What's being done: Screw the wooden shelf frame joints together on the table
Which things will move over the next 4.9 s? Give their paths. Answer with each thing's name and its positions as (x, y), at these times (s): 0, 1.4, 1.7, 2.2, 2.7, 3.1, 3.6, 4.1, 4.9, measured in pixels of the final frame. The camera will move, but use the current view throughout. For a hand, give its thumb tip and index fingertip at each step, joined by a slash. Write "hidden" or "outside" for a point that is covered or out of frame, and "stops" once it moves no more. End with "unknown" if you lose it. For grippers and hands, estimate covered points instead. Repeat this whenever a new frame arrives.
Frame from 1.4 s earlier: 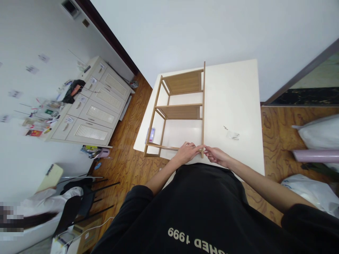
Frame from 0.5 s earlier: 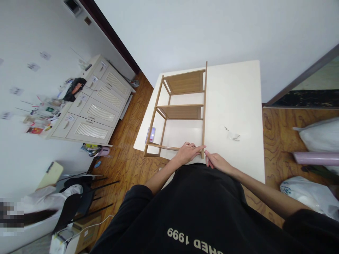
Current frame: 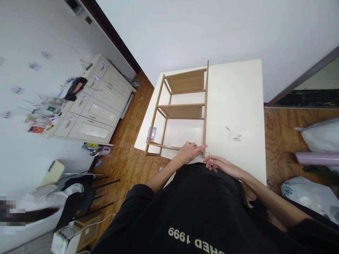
small metal hex key: (209, 154) (207, 149) (210, 148) (209, 147) (208, 147) (207, 149) stops
right hand: (208, 158)/(204, 163) (206, 150)/(207, 151) (212, 141)/(208, 151) (207, 143)/(208, 148) (207, 145)/(209, 148) (206, 150)/(209, 153) (208, 152)/(209, 156) (208, 152)/(206, 153) (209, 153)/(208, 155)

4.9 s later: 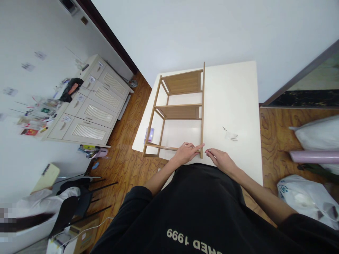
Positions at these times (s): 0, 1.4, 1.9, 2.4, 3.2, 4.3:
left hand: (199, 153)/(204, 144) (199, 156)/(198, 151) (195, 153)/(197, 151) (195, 154)/(197, 151) (193, 152)/(192, 150) (196, 128)/(198, 126)
right hand: (206, 153)/(206, 155) (226, 129)/(224, 130) (223, 130)/(224, 131) unknown

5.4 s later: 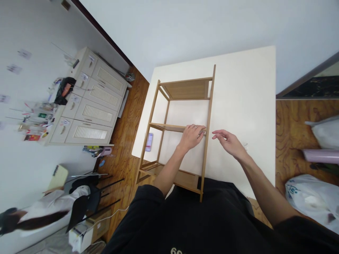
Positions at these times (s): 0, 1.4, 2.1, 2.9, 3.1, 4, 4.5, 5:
small metal screw: (213, 133) (209, 128) stops
right hand: (215, 133)/(212, 133) (208, 128)/(209, 127) stops

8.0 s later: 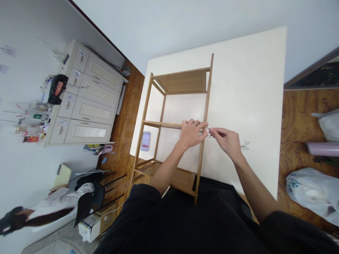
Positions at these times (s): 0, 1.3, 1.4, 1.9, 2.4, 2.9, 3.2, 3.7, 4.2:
small metal hex key: (210, 134) (211, 133) (211, 132) (210, 124) (210, 124) (209, 130) stops
left hand: (205, 129)/(207, 126) (205, 128)/(207, 127) (205, 128)/(207, 125) (206, 129)/(207, 120) (206, 129)/(206, 121) (206, 129)/(205, 120) stops
right hand: (211, 129)/(209, 130) (210, 139)/(207, 127) (211, 136)/(207, 128) (206, 120)/(208, 128) (211, 130)/(207, 126) (208, 127)/(212, 127) (209, 126)/(212, 129) (210, 129)/(207, 130) (209, 123)/(210, 123)

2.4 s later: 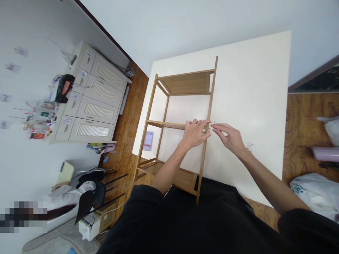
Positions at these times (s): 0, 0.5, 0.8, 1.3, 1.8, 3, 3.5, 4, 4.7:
right hand: (214, 130)/(211, 127) (212, 128)/(215, 128) (213, 127)/(215, 130) (214, 130)/(211, 131) (213, 124)/(213, 124) (214, 134)/(212, 131) (213, 130)/(212, 131) (208, 123)/(212, 126) (212, 129)/(212, 132)

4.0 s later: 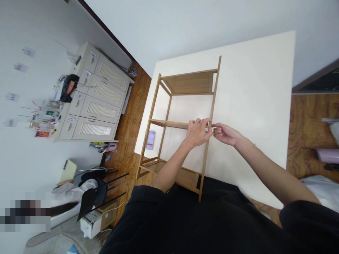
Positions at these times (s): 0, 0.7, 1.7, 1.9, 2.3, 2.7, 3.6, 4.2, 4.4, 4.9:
right hand: (210, 123)/(214, 125) (214, 128)/(214, 131) (215, 134)/(214, 130) (215, 130)/(216, 132) (211, 121)/(216, 129) (215, 128)/(215, 124) (215, 126)/(214, 132) (214, 126)/(215, 131) (213, 117)/(215, 128) (214, 123)/(212, 126)

